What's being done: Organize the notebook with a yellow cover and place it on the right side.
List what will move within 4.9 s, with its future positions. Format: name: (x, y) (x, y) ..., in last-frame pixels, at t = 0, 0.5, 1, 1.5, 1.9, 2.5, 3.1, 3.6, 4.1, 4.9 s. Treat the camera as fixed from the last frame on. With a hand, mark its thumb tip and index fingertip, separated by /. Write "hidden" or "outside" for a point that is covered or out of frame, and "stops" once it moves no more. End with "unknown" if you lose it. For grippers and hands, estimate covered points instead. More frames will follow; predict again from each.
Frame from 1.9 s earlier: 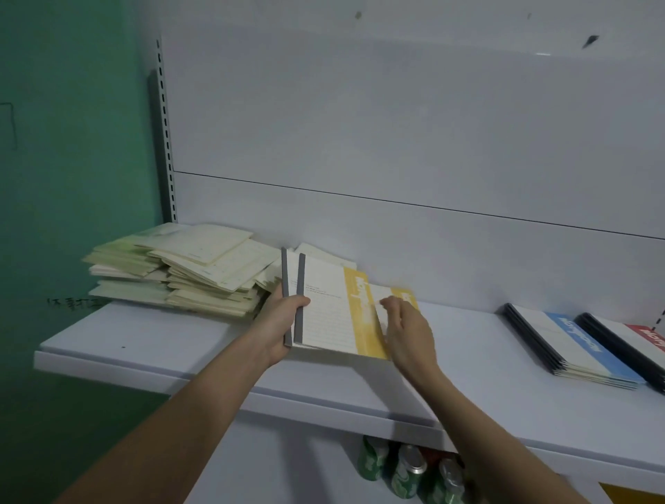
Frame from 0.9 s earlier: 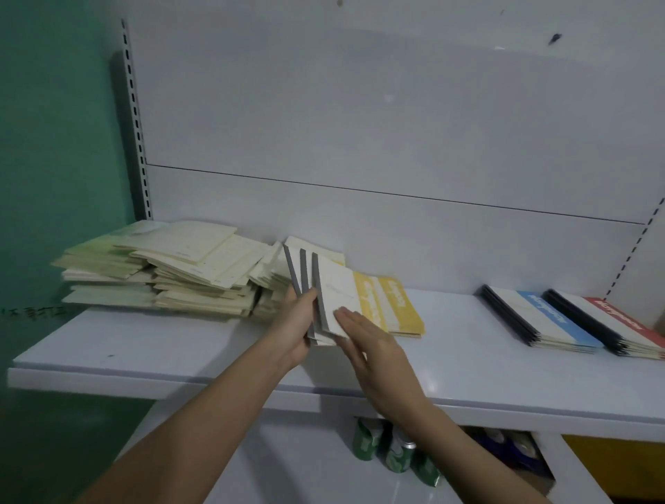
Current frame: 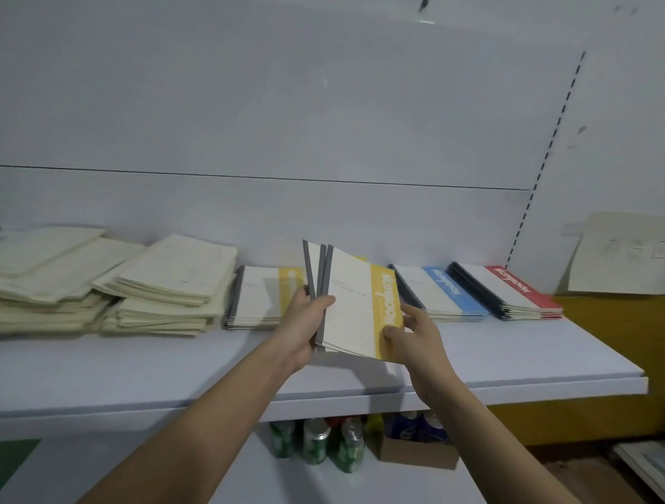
yellow-striped notebooks: (356, 303) (451, 289) (438, 289) stops
yellow-striped notebooks: (265, 294) (265, 294) (265, 294) (265, 294) (265, 294) (272, 307) (221, 267) (188, 268) (193, 275) (202, 279)
left hand: (331, 298)/(329, 287) (426, 299)/(424, 289) (413, 296)/(412, 292) (381, 281)/(374, 276) (261, 314)/(263, 313) (205, 332)/(215, 333) (197, 274)/(204, 260) (160, 274)/(169, 263) (168, 279)/(173, 256) (167, 282)/(172, 264)
right hand: (388, 328)/(399, 305) (487, 299)/(482, 296) (465, 298)/(460, 298) (430, 262)/(421, 254) (308, 306)/(302, 304) (261, 336)/(256, 328) (253, 287)/(253, 279) (250, 328)/(259, 314) (288, 272)/(281, 280) (251, 274)/(243, 276)

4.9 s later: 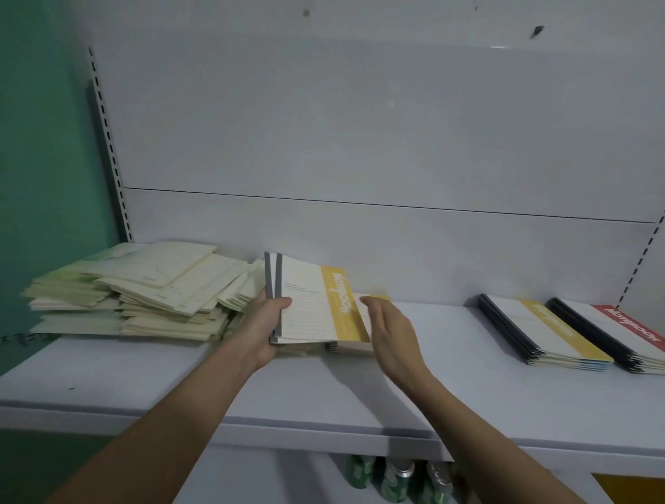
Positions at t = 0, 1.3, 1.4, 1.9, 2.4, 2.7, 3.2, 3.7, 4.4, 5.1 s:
yellow-striped notebooks: (545, 328) (545, 328) (545, 328) (545, 328) (545, 328) (545, 328) (559, 322) (558, 319) (474, 326) (475, 327)
yellow-striped notebooks: (315, 301) (342, 314) (361, 318) (478, 331) (571, 317) (510, 307) (484, 336) (480, 360) (480, 360) hidden
left hand: (290, 303)/(293, 285) (319, 289)/(337, 297) (344, 310)/(347, 302) (464, 335)/(443, 318) (542, 333)/(525, 314) (482, 327)/(463, 302) (451, 343)/(440, 331) (455, 317)/(452, 304) (446, 323)/(448, 313) (430, 309)/(443, 310)
right hand: (372, 302)/(358, 303) (341, 347)/(335, 323) (358, 350)/(350, 330) (527, 359)/(523, 337) (602, 334)/(592, 322) (581, 318)/(563, 309) (540, 334)/(561, 348) (531, 318)/(528, 320) (497, 319)/(491, 323) (464, 329)/(469, 342)

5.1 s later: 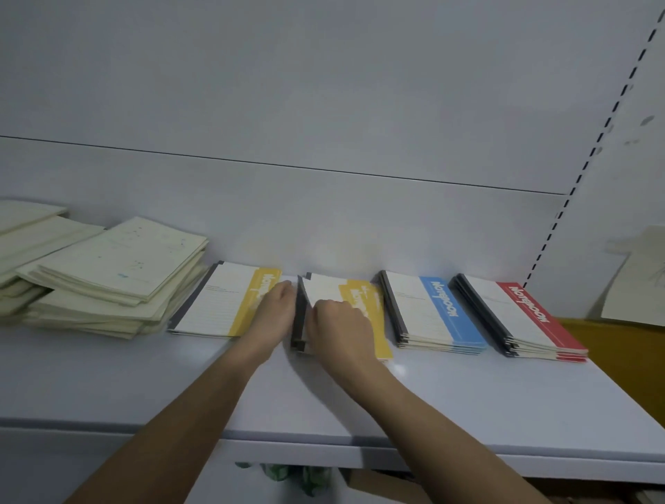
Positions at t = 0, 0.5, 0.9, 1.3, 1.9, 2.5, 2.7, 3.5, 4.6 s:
yellow-striped notebooks: (343, 307) (340, 312) (340, 311) (343, 310) (330, 310) stops
yellow-striped notebooks: (226, 299) (226, 299) (226, 299) (226, 299) (226, 299) (233, 302) (225, 299) (132, 247) (139, 255)
left hand: (292, 286)/(308, 287) (331, 355)/(315, 311) (317, 351)/(304, 320) (317, 352)/(308, 324) (276, 344)/(281, 329) (124, 358)/(130, 358) (150, 302)/(174, 317) (72, 252)/(92, 241) (78, 260)/(80, 239)
right hand: (318, 310)/(323, 325) (348, 334)/(356, 328) (357, 327)/(358, 326) (373, 327)/(372, 325) (349, 320)/(344, 305) (171, 341)/(198, 338) (198, 311)/(200, 315) (176, 330)/(214, 313) (186, 271)/(186, 267)

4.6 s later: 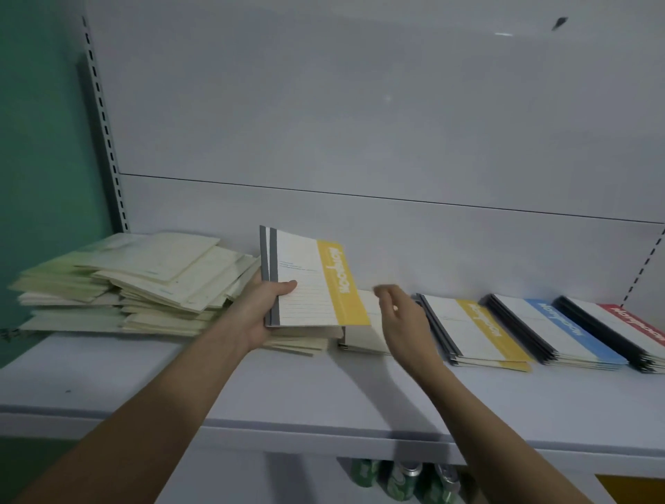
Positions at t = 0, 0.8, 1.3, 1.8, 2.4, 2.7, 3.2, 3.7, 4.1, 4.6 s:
yellow-striped notebooks: (312, 281) (332, 301) (384, 315) (453, 320) (467, 326) (468, 326) (474, 328) stops
yellow-striped notebooks: hidden hidden hidden (363, 320) (363, 320) (363, 320) (363, 320) (377, 321) (388, 314) (338, 286)
left hand: (297, 285)/(297, 267) (308, 294)/(307, 280) (368, 318)/(357, 300) (442, 342)/(420, 315) (460, 340)/(448, 348) (477, 340)/(461, 336) (396, 349)/(393, 341) (304, 365)/(313, 361) (355, 311)/(365, 327) (334, 288)/(338, 271)
right hand: (382, 294)/(371, 291) (370, 293)/(353, 289) (422, 344)/(429, 321) (498, 343)/(499, 323) (501, 346)/(498, 342) (507, 346)/(500, 348) (465, 336)/(460, 315) (362, 360)/(364, 341) (413, 320)/(401, 342) (396, 328)/(396, 317)

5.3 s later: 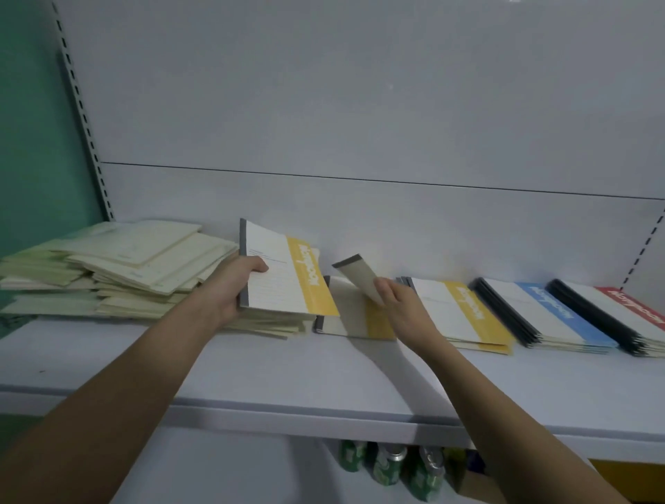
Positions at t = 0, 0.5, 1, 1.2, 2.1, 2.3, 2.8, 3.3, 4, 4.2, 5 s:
yellow-striped notebooks: (286, 272) (320, 278) (286, 278) (271, 282) (340, 310) (367, 300) (456, 306) (457, 309) stops
left hand: (265, 269)/(271, 257) (307, 274)/(311, 275) (261, 277)/(264, 270) (244, 280)/(249, 272) (319, 307)/(317, 294) (344, 297)/(336, 286) (432, 325)/(405, 299) (435, 314)/(416, 299) (396, 319)/(398, 304) (335, 340)/(342, 326) (329, 269)/(346, 290)
right hand: (377, 279)/(381, 303) (324, 304)/(312, 283) (338, 337)/(355, 333) (352, 313)/(355, 332) (340, 349)/(331, 322) (400, 320)/(407, 296) (486, 325)/(497, 300) (480, 322)/(478, 314) (482, 303)/(472, 290) (379, 318)/(374, 304) (359, 303)/(341, 297)

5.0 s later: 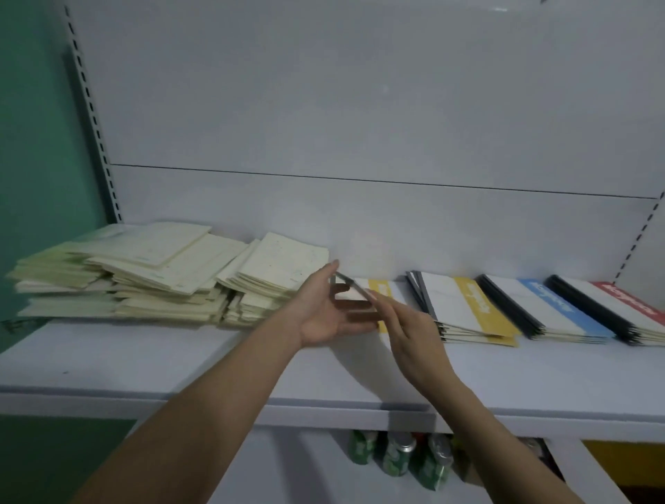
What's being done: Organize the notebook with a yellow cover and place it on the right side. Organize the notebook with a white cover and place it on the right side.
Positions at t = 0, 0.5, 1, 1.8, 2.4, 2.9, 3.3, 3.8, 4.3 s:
yellow-striped notebooks: (362, 291) (298, 255) (295, 274) (366, 288) (441, 299) (459, 297) (465, 297) (459, 299) (459, 299)
yellow-striped notebook: hidden (362, 300) (374, 281) hidden hidden hidden hidden hidden hidden
left hand: (347, 267)/(362, 287) (282, 258)/(283, 249) (278, 273)/(282, 269) (338, 290)/(335, 284) (418, 320)/(409, 302) (448, 313)/(444, 304) (474, 339)/(448, 307) (407, 289)/(387, 271) (211, 253)/(212, 249)
right hand: (380, 298)/(361, 294) (354, 324)/(363, 308) (390, 275)/(389, 297) (411, 295)/(411, 283) (481, 305)/(483, 290) (480, 312)/(479, 312) (480, 311)/(482, 316) (461, 285)/(456, 274) (249, 284)/(277, 254)

